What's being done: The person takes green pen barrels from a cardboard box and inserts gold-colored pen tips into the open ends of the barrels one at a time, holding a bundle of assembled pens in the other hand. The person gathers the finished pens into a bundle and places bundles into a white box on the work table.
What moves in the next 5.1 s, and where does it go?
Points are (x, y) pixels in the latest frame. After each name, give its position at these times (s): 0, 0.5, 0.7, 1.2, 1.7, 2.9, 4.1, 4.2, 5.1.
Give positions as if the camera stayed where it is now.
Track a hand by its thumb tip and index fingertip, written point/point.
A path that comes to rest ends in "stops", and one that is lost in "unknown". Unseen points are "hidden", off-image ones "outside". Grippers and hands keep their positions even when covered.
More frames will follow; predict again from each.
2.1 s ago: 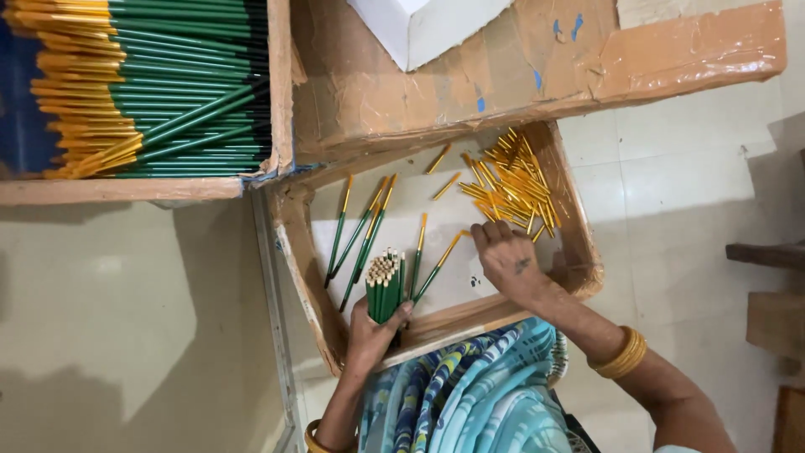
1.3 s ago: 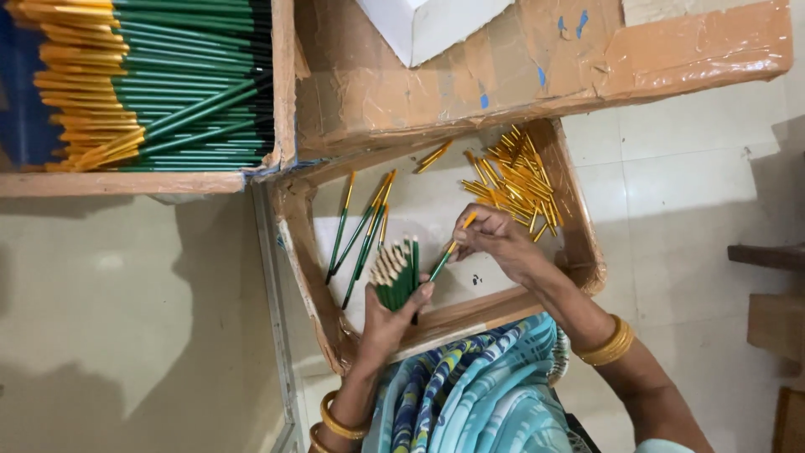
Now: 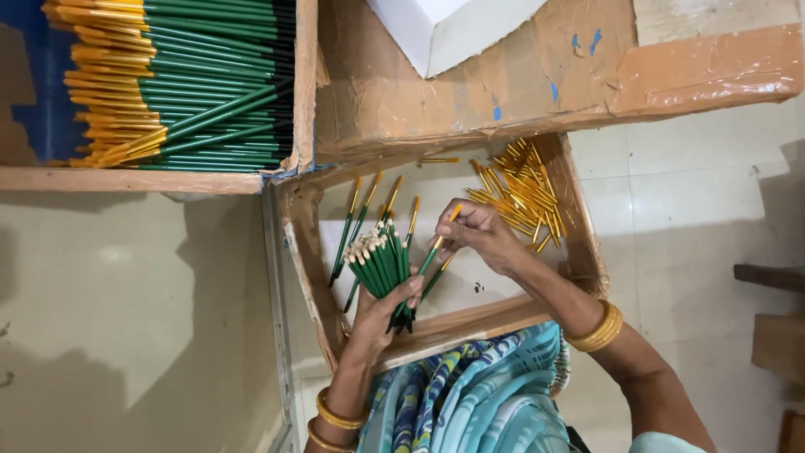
bundle of green barrels: (384, 268) (374, 292) (368, 284) (386, 277) (375, 289) (391, 302) (395, 294) (378, 290) (384, 284)
gold brush tip: (448, 226) (416, 225) (416, 225) (416, 225) hidden hidden hidden hidden hidden
gold brush tip: (439, 160) (442, 174) (443, 179) (455, 232) (431, 243) (431, 243) hidden hidden hidden
left hand: (414, 282)/(412, 272) (400, 304)/(395, 304) (401, 295)/(398, 294) (419, 290)/(417, 276) (402, 294)/(394, 291) (401, 313)/(398, 293) (410, 306)/(402, 288) (405, 307)/(398, 294) (413, 296)/(415, 283)
right hand: (446, 224)/(445, 229) (442, 178)/(434, 155) (437, 184)/(439, 175) (452, 229)/(448, 236) (478, 236)/(472, 225) (469, 236)/(471, 217) (466, 218)/(461, 220) (470, 210)/(474, 199) (460, 233)/(452, 241)

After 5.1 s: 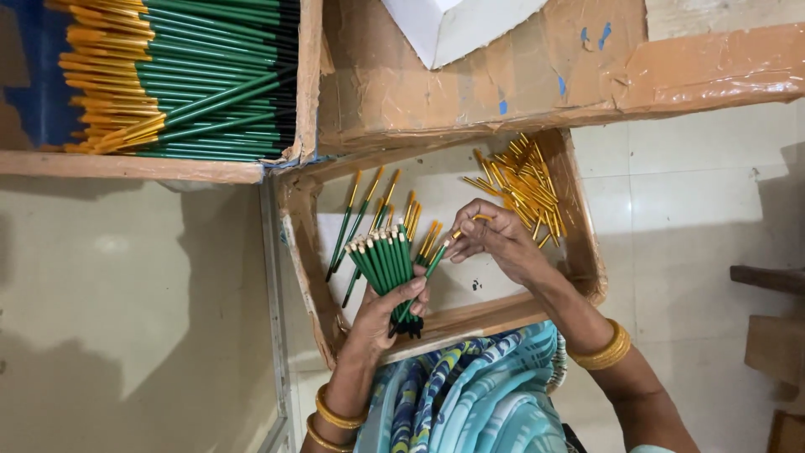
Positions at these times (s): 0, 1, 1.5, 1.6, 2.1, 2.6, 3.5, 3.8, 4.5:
bundle of green barrels: (389, 271) (375, 272) (394, 271) (397, 274) (397, 281) (387, 265) (371, 283) (380, 272) (406, 282)
gold brush tip: hidden hidden hidden hidden hidden (479, 203) (435, 218) (435, 218) hidden
gold brush tip: hidden hidden hidden hidden hidden hidden hidden (466, 190) (448, 239)
left hand: (418, 283)/(420, 271) (403, 286)/(400, 281) (428, 282)/(424, 268) (432, 283)/(423, 265) (412, 293)/(406, 272) (418, 278)/(419, 264) (397, 293)/(396, 287) (410, 283)/(410, 275) (410, 288)/(408, 269)
right hand: (468, 222)/(460, 229) (463, 188)/(468, 182) (473, 219)/(469, 224) (471, 222)/(469, 227) (477, 202)/(484, 188) (476, 204)/(474, 203) (478, 181)/(473, 161) (462, 195)/(461, 195) (444, 254)/(448, 249)

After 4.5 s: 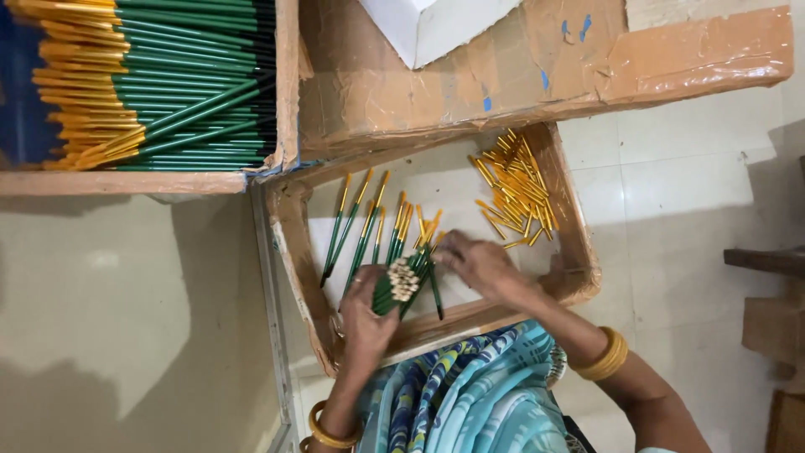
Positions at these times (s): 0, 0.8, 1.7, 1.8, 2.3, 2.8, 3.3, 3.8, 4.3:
bundle of green barrels: (396, 287) (374, 280) (385, 289) (377, 297) (383, 276) (405, 289) (427, 283) (391, 271) (400, 265)
gold brush tip: hidden (468, 176) (441, 226) (441, 226) hidden hidden hidden hidden hidden
gold brush tip: hidden hidden hidden hidden (458, 222) (450, 240) (430, 224) hidden hidden
left hand: (401, 293)/(398, 273) (400, 287)/(398, 276) (402, 299)/(390, 280) (399, 302)/(393, 293) (409, 287)/(413, 275) (420, 294)/(418, 285) (424, 300)/(422, 266) (412, 285)/(410, 279) (425, 280)/(422, 273)
right hand: (434, 256)/(438, 251) (479, 185)/(475, 177) (453, 208)/(459, 204) (462, 190)/(473, 177) (459, 218)/(453, 222) (453, 232)/(450, 238) (504, 171)/(505, 165) (506, 164)/(504, 156) (492, 187)/(491, 184)

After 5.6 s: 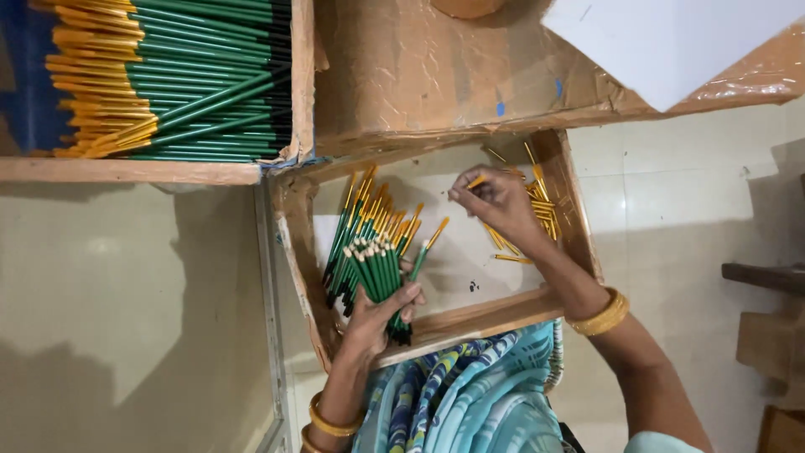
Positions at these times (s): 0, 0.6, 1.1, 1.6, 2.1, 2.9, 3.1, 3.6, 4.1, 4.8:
bundle of green barrels: (379, 277) (410, 280) (374, 284) (397, 270) (384, 287) (396, 270) (393, 279) (385, 285) (387, 275) (394, 286)
gold brush tip: (468, 187) (454, 234) (432, 224) (432, 224) hidden hidden hidden hidden hidden hidden
gold brush tip: hidden hidden hidden (471, 225) (443, 214) hidden hidden hidden hidden hidden
gold brush tip: hidden hidden hidden hidden hidden (477, 219) (466, 227) (442, 234) (442, 234) hidden
gold brush tip: hidden hidden hidden hidden hidden hidden hidden hidden (445, 199) (450, 239)
left hand: (411, 283)/(409, 276) (430, 283)/(429, 272) (399, 294)/(400, 283) (426, 283)/(429, 269) (403, 293)/(397, 285) (423, 281)/(428, 269) (430, 282)/(431, 271) (406, 296)/(405, 287) (418, 283)/(418, 272) (412, 287)/(404, 277)
right hand: (457, 190)/(458, 189) (454, 229)/(449, 237) (498, 171)/(500, 165) (470, 221)/(468, 226) (498, 194)/(495, 189) (477, 216)/(473, 218) (463, 227)/(462, 230) (487, 183)/(487, 175) (465, 213)/(462, 215) (494, 191)/(493, 175)

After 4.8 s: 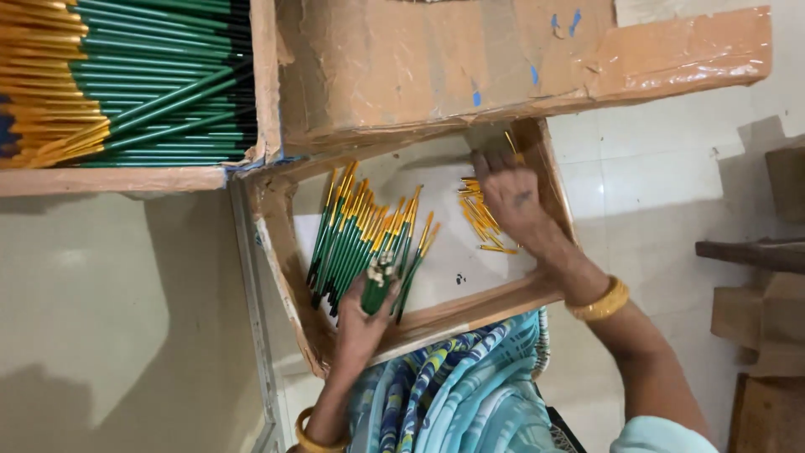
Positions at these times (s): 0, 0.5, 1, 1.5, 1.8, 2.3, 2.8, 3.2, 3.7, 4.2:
bundle of green barrels: (377, 286) (371, 272) (385, 279) (358, 290) (374, 274) (396, 282) (367, 285) (379, 273) (384, 273) (389, 271)
gold brush tip: hidden (447, 205) (435, 227) hidden hidden hidden hidden hidden hidden hidden
gold brush tip: hidden hidden hidden hidden (443, 212) (435, 229) (429, 205) stops
gold brush tip: hidden hidden hidden hidden hidden hidden hidden (446, 218) (450, 226) (454, 232)
left hand: (396, 286)/(388, 275) (397, 278)/(401, 264) (408, 282)/(408, 271) (380, 292)/(370, 273) (403, 282)/(405, 264) (416, 282)/(414, 267) (387, 290)/(389, 283) (403, 280)/(410, 265) (413, 281)/(417, 269) (419, 280)/(424, 269)
right hand: (478, 182)/(476, 166) (448, 203)/(445, 204) (433, 228)/(433, 231) (480, 167)/(479, 159) (448, 208)/(443, 211) (437, 227)/(434, 232) (478, 171)/(477, 168) (447, 217)/(443, 219) (453, 221)/(449, 223) (451, 235)/(452, 235)

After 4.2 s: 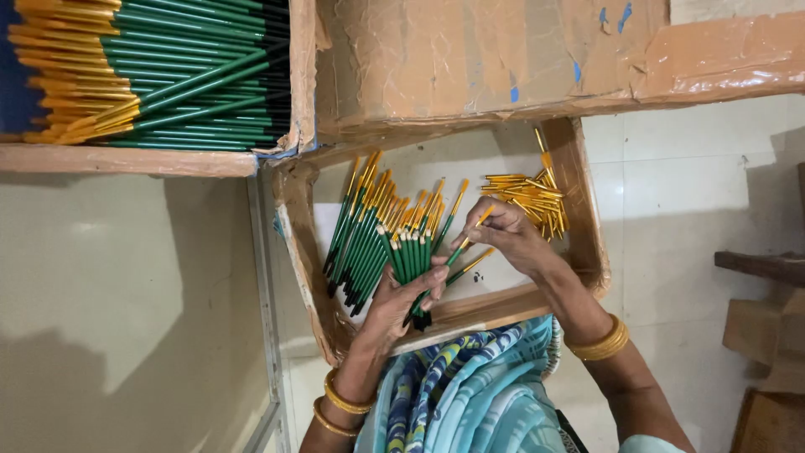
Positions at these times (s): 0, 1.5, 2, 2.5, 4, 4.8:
bundle of green barrels: (410, 260) (398, 264) (376, 274) (410, 267) (393, 258) (377, 274)
gold brush tip: hidden hidden hidden hidden (484, 214) (456, 229)
left hand: (440, 272)/(445, 261) (431, 270)/(435, 256) (403, 268)/(401, 250) (447, 258)/(443, 252) (423, 271)/(431, 258) (391, 284)/(388, 270)
right hand: (473, 228)/(475, 228) (472, 210)/(470, 214) (452, 217)/(459, 187) (438, 247)/(417, 241) (484, 208)/(478, 211) (496, 229)/(501, 222)

